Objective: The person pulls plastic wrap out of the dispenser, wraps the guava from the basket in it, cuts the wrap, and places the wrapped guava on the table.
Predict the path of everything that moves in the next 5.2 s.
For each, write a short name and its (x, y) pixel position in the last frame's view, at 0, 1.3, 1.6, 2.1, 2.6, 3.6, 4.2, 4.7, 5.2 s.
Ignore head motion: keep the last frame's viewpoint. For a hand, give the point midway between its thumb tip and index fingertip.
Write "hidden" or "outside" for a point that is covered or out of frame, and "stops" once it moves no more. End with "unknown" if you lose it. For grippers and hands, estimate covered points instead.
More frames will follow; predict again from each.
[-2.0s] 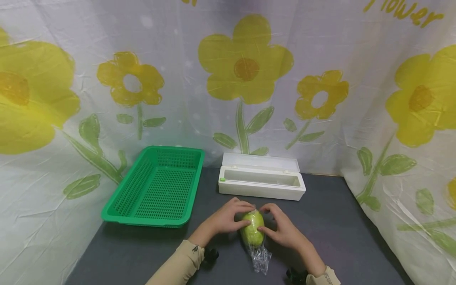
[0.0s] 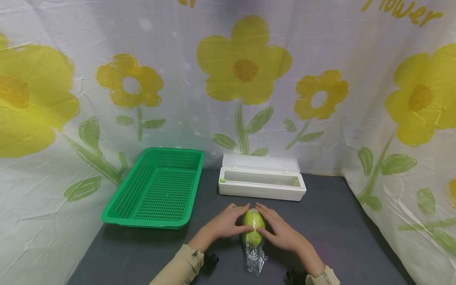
left hand: (248, 215) (250, 218) (251, 220) (250, 221) (248, 220) (245, 217) (245, 226) (246, 226) (243, 227)
right hand: (252, 216) (252, 218) (253, 219) (253, 221) (251, 220) (259, 215) (263, 218) (266, 222) (266, 227)

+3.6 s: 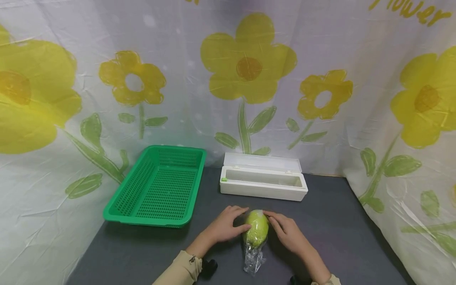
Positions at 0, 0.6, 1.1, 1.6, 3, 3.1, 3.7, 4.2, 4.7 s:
left hand: (247, 216) (247, 226) (247, 225) (244, 227) (245, 222) (244, 220) (246, 217) (248, 218) (249, 220)
right hand: (261, 215) (264, 218) (267, 222) (267, 227) (259, 226) (259, 224) (257, 219) stops

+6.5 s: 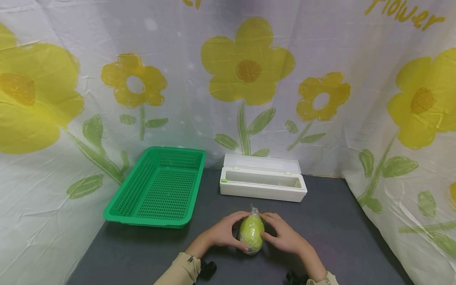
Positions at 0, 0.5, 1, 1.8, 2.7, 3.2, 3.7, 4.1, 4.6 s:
left hand: (247, 229) (249, 230) (249, 229) (248, 231) (247, 209) (249, 215) (248, 229) stops
right hand: (254, 222) (254, 222) (252, 232) stops

